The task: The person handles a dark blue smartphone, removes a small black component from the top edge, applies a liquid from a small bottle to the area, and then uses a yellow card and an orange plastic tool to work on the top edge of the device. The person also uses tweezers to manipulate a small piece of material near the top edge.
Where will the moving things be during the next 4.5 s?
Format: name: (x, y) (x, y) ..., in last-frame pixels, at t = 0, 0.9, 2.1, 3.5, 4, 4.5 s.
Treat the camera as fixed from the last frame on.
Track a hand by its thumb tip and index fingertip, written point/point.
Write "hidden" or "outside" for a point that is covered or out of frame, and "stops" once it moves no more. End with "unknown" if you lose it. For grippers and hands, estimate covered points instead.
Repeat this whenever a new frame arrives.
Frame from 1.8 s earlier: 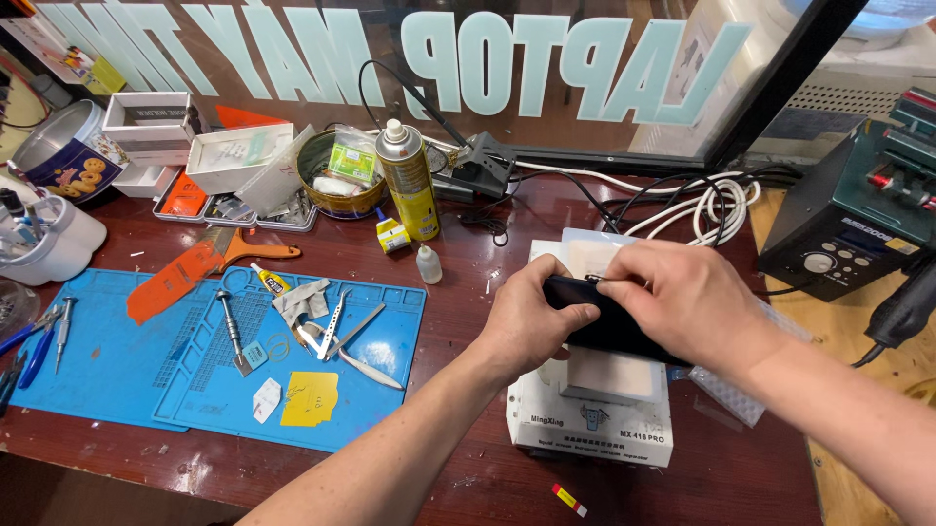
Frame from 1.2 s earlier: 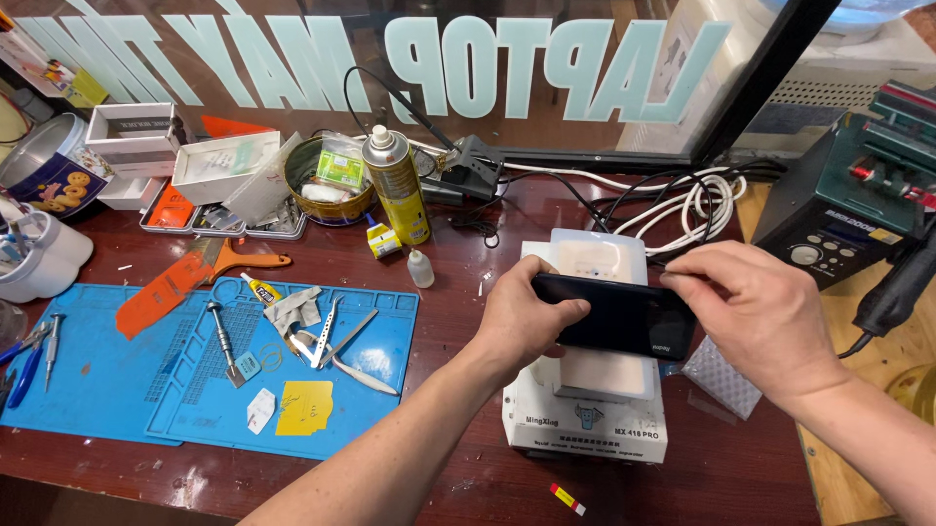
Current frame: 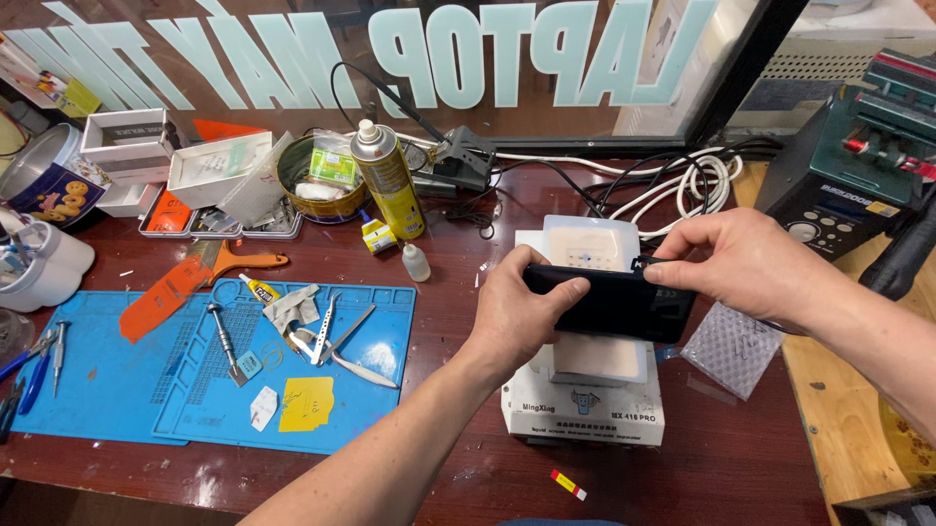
black razor blade: (649, 264) (641, 263) (619, 273) (601, 267) (593, 272) (585, 261)
right hand: (646, 271)/(657, 272) (638, 274)/(643, 272) (625, 284)/(635, 278) (610, 278)/(621, 275) (599, 276)/(606, 275) (584, 273)/(603, 275)

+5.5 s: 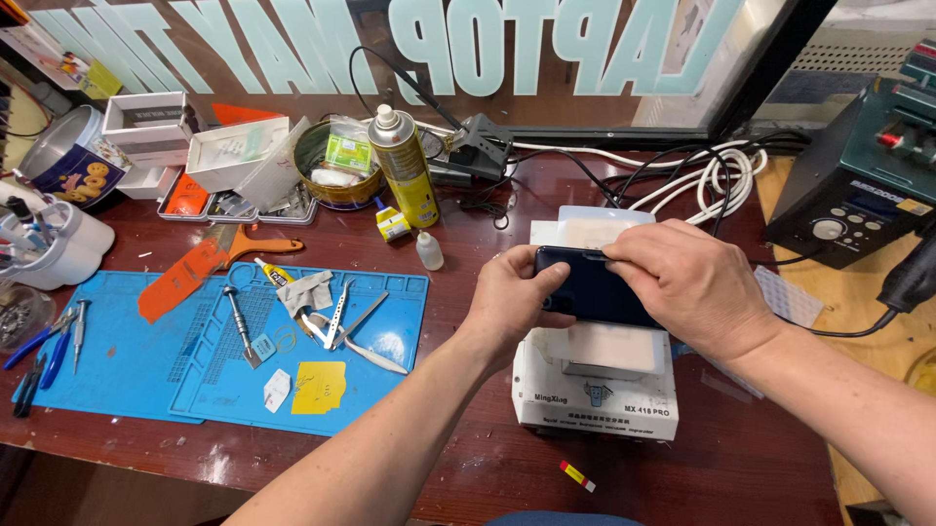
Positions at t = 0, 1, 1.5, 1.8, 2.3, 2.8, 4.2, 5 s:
black razor blade: (600, 256) (564, 246) (600, 243) (587, 256) (578, 242) (577, 242) (635, 263) (635, 265)
right hand: (617, 263)/(616, 252) (576, 251)/(581, 246) (606, 244)/(603, 233) (595, 260)/(594, 251) (586, 249)/(592, 237) (580, 250)/(591, 249) (650, 273)/(654, 267) (654, 276)/(651, 265)

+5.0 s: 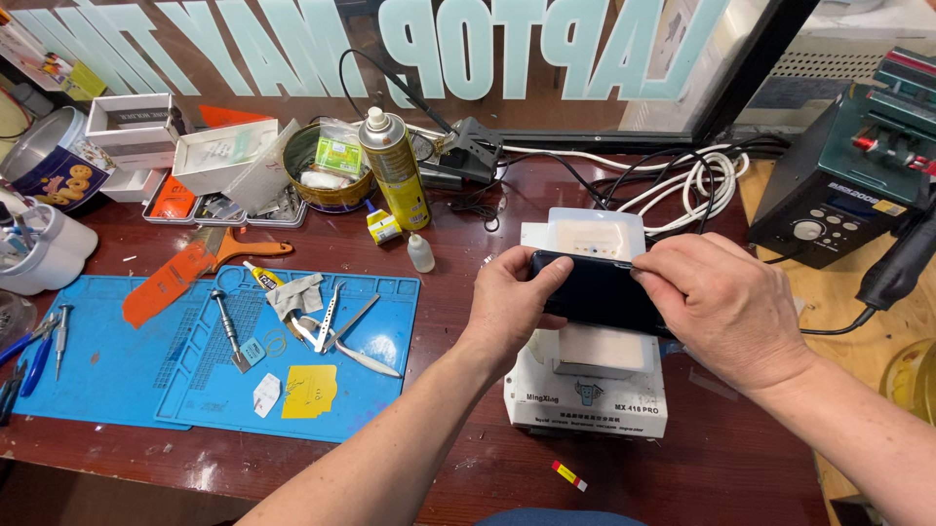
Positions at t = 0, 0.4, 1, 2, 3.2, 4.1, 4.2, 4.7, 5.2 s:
black razor blade: (627, 266) (626, 258) (628, 263) (624, 256) hidden (614, 252) stops
yellow card: (309, 392) (309, 392) (309, 392) (309, 392) (312, 387) (378, 314) (451, 286) (604, 275) (623, 265)
left hand: (566, 264)/(563, 269) (572, 261)/(564, 273) (575, 262)/(564, 276) (577, 261)/(571, 270) (326, 384)/(280, 385) (353, 300)/(353, 293) (418, 279)/(416, 267) (558, 278)/(552, 294) (578, 300)/(570, 317)
right hand: (646, 277)/(643, 266) (637, 265)/(642, 256) (642, 271)/(647, 265) (628, 269)/(644, 271) (530, 272)/(528, 259) (502, 287)/(498, 272) (497, 280)/(498, 249) (617, 256)/(599, 239) (621, 227)/(610, 223)

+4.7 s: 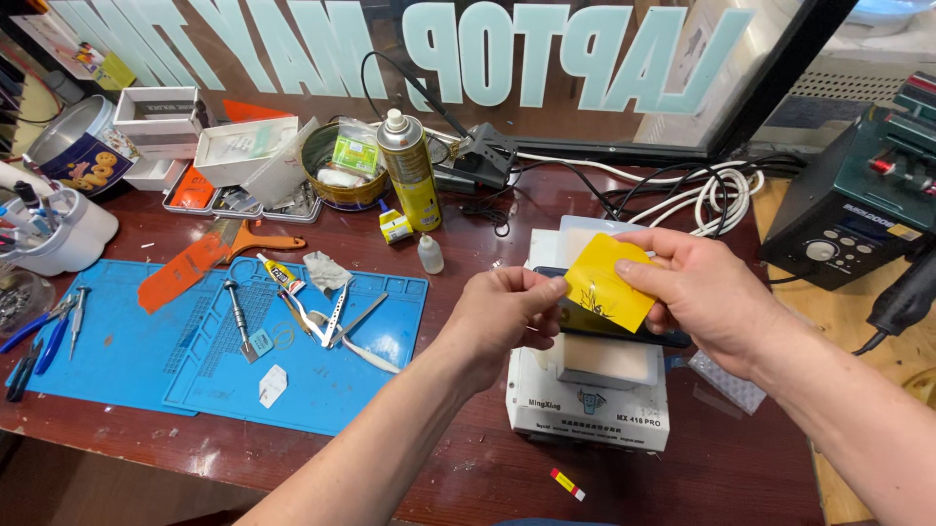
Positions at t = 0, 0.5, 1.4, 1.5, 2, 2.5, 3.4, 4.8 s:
yellow card: (610, 282) (634, 275) (303, 334) (291, 336) (243, 323) (195, 320) (60, 310) (60, 310)
orange plastic sheet: (183, 272) (183, 272) (183, 272) (183, 272) (183, 274) (178, 290) (194, 287) (184, 293)
black thread snips: (23, 371) (23, 371) (23, 371) (23, 371) (23, 371) (23, 371) (23, 371) (169, 263)
left hand: (564, 284)/(557, 299) (583, 306)/(574, 323) (345, 344)/(346, 352) (312, 346)/(312, 350) (162, 297)/(138, 271) (165, 300)/(186, 301) (137, 262)/(151, 264) (124, 249)/(134, 255)
right hand: (623, 265)/(606, 249) (628, 237)/(617, 233) (391, 336)/(394, 315) (385, 336)/(388, 315) (336, 337)/(349, 350) (259, 319)/(275, 322) (191, 301)/(200, 309) (145, 279)/(163, 287)

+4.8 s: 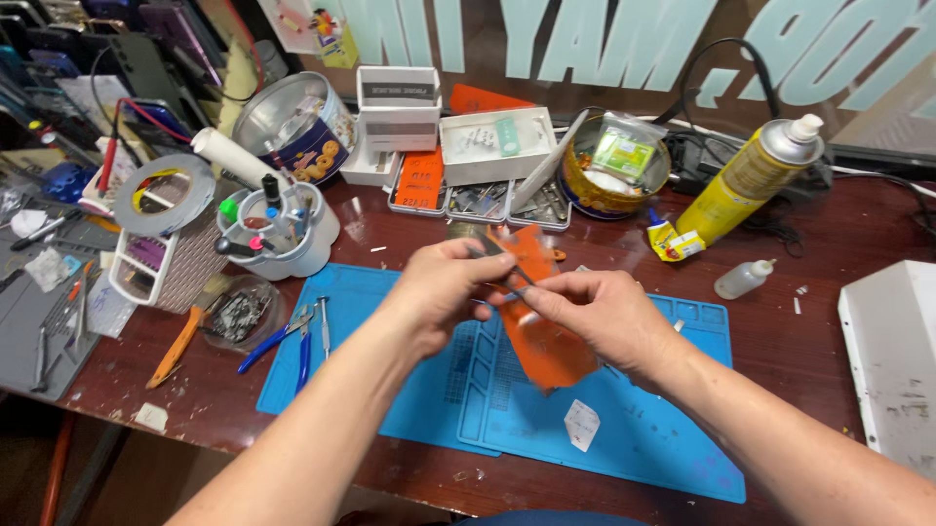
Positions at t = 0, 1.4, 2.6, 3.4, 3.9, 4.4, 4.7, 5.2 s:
orange plastic sheet: (544, 314) (615, 324) (624, 350) (637, 365) (609, 383) (474, 338) (440, 340) (446, 325)
black thread snips: (512, 275) (736, 315) (735, 336) (730, 320) (679, 314) (625, 315) (604, 345) (583, 365)
small orange plastic piece: hidden hidden hidden hidden hidden (627, 293) (623, 305) (617, 324)
left hand: (507, 262)/(503, 268) (656, 280)/(649, 287) (673, 310)/(673, 307) (694, 327)/(694, 326) (667, 345)/(670, 344) (513, 307)/(515, 301) (458, 308)/(458, 281) (592, 325)/(594, 300)
right hand: (540, 301)/(534, 308) (741, 303)/(720, 329) (731, 320)/(724, 335) (730, 309)/(712, 319) (692, 310)/(671, 327) (640, 300)/(629, 336) (619, 334)/(607, 358) (631, 334)/(613, 330)

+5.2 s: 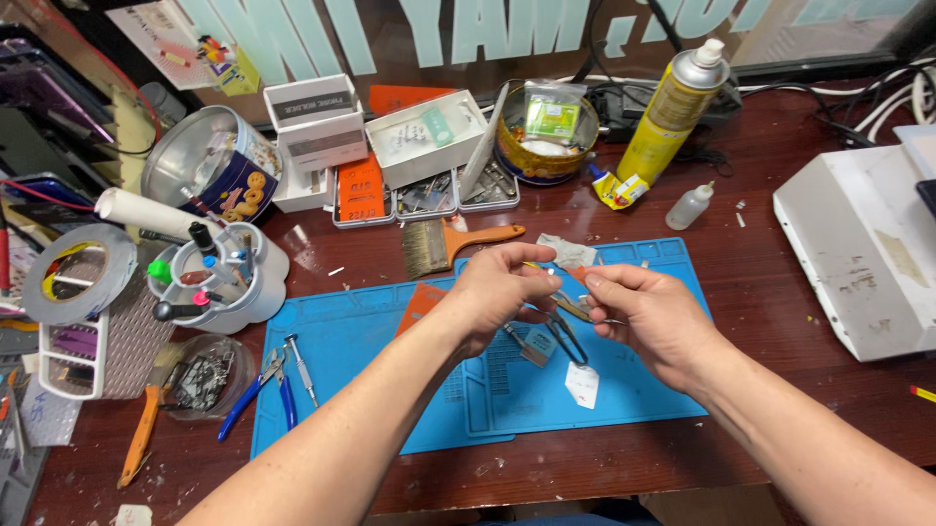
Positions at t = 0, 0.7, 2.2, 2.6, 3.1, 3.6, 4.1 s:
dark blue smartphone: (929, 197) (929, 197) outside outside outside outside outside
small orange plastic piece: (579, 275) (923, 260) outside outside outside outside outside
left hand: (557, 281)/(553, 258) (925, 254)/(903, 253) outside outside outside outside outside
right hand: (594, 280)/(577, 281) outside/(917, 268) outside outside outside outside outside

